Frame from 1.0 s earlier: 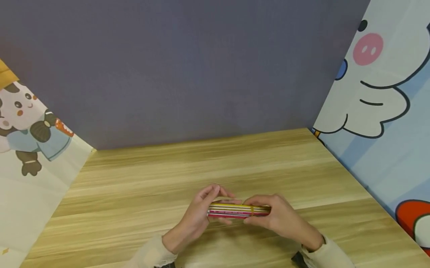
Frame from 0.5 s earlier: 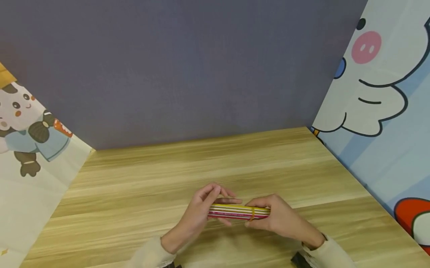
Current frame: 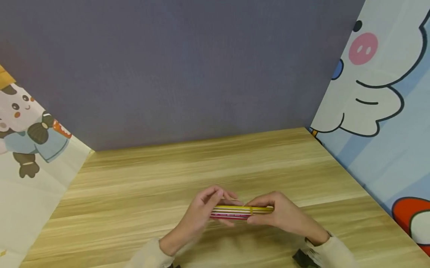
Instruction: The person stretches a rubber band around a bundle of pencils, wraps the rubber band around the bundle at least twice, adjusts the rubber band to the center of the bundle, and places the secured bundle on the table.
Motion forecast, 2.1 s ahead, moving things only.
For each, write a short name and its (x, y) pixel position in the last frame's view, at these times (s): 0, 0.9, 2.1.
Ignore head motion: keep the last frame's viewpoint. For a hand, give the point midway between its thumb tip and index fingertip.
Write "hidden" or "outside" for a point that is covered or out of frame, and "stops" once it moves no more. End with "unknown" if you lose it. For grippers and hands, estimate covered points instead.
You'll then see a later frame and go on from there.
bundle of pencils: (241, 212) (237, 216) (231, 208)

